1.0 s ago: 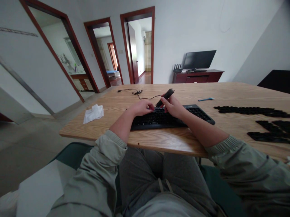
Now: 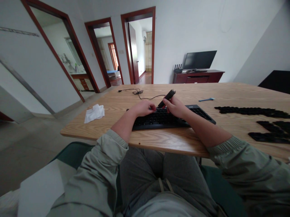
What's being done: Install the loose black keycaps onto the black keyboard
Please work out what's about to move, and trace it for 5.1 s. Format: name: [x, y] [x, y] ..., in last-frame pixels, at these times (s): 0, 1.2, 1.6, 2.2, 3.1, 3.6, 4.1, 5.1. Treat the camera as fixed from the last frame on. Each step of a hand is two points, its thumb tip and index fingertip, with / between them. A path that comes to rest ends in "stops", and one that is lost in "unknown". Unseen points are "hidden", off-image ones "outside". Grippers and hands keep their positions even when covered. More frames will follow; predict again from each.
slim black prying tool: [166, 99] [167, 98] [166, 99] [167, 100] [159, 97] [162, 98] [159, 99] [151, 95]
left hand: [153, 112]/[155, 113] [152, 111]/[155, 111] [153, 112]/[156, 112] [154, 113]/[156, 113] [157, 106]/[157, 104] [158, 105]/[157, 104] [157, 104]/[155, 104] [157, 100]/[154, 107]
right hand: [162, 99]/[164, 103] [162, 98]/[164, 103] [163, 99]/[164, 103] [163, 104]/[163, 104] [162, 107]/[160, 107] [158, 109]/[156, 110] [158, 109]/[155, 109] [160, 113]/[154, 111]

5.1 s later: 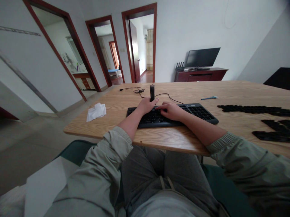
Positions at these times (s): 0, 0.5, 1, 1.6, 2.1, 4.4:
slim black prying tool: [152, 93] [151, 94] [151, 94] [144, 90] [132, 86] [136, 87]
small black keycap: hidden hidden hidden hidden [159, 106] [253, 95]
left hand: [159, 99]/[155, 106] [156, 98]/[154, 105] [156, 97]/[154, 105] [151, 93]/[150, 100] [140, 87]/[142, 93] [145, 89]/[144, 93]
right hand: [161, 112]/[155, 110] [159, 112]/[155, 110] [159, 111]/[155, 110] [158, 111]/[153, 107] [158, 110]/[154, 96] [246, 94]/[254, 96]

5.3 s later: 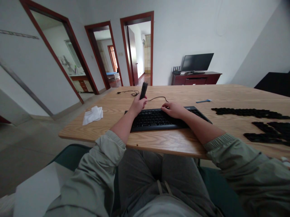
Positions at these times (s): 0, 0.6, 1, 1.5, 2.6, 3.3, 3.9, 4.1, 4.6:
slim black prying tool: [144, 92] [147, 93] [152, 94] [159, 101] [163, 104] [161, 104] [160, 102] [161, 102] [162, 106]
left hand: [147, 100]/[146, 98] [151, 97]/[151, 101] [156, 101]/[156, 99] [152, 110]/[153, 107] [148, 110]/[151, 109] [149, 114]/[149, 114] stops
right hand: [161, 108]/[162, 110] [153, 104]/[150, 104] [154, 104]/[153, 101] [158, 103]/[158, 102] [162, 106]/[162, 103] [158, 105]/[158, 103] [156, 103]/[157, 101] [157, 103]/[158, 101] [161, 108]/[160, 106]

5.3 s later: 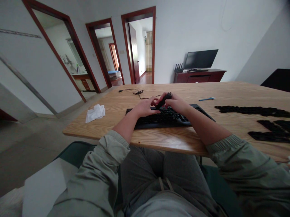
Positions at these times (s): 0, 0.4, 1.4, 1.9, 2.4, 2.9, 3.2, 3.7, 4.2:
slim black prying tool: [164, 101] [158, 97] [152, 94] [149, 96] [148, 95] [146, 95] [142, 93] [130, 89] [130, 89]
small black keycap: hidden hidden hidden hidden hidden hidden hidden [152, 111] [191, 96]
left hand: [159, 112]/[159, 104] [158, 108]/[157, 105] [155, 102]/[153, 102] [152, 102]/[151, 101] [153, 97]/[150, 102] [154, 96]/[150, 103] [150, 92]/[147, 98] [137, 87]/[136, 93] [138, 87]/[137, 94]
right hand: [166, 104]/[160, 102] [161, 105]/[158, 103] [153, 109]/[152, 109] [152, 108]/[153, 108] [153, 113]/[150, 111] [153, 112]/[150, 112] [153, 112]/[150, 111] [153, 113]/[151, 112] [192, 99]/[190, 98]

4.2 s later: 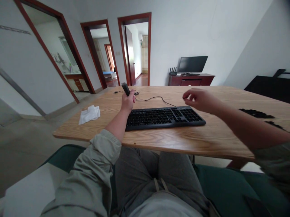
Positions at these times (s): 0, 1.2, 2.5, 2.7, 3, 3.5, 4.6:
slim black prying tool: [126, 90] [129, 91] [138, 102] [142, 104] [146, 105] [148, 90] [167, 95]
small black keycap: [184, 99] [240, 102] hidden hidden hidden hidden hidden
left hand: [134, 89]/[133, 96] [137, 91]/[135, 96] [137, 108]/[139, 107] [140, 109]/[143, 106] [145, 108]/[147, 107] [149, 95]/[152, 92] [154, 106]/[154, 102]
right hand: [185, 101]/[183, 100] [232, 101]/[242, 102] [163, 127]/[160, 116] [166, 126]/[163, 116] [172, 122]/[168, 114] [157, 104]/[155, 104] [156, 99]/[157, 104]

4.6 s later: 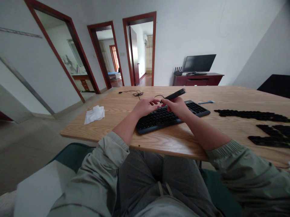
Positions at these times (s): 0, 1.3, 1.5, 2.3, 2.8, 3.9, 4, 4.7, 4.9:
slim black prying tool: [174, 96] [171, 104] [171, 104] [171, 104] [170, 105] [170, 104] [171, 102] [169, 101] [168, 101]
left hand: [159, 107]/[159, 103] [152, 107]/[154, 106] [152, 107]/[154, 106] [151, 107]/[154, 106] [155, 114]/[156, 112] [154, 108]/[154, 107] [155, 109]/[155, 107] [154, 111]/[154, 110] [153, 112]/[154, 111]
right hand: [162, 100]/[162, 105] [159, 109]/[162, 107] [160, 109]/[162, 107] [159, 110]/[162, 108] [160, 109]/[163, 107] [161, 108]/[163, 109] [162, 107]/[164, 110] stops

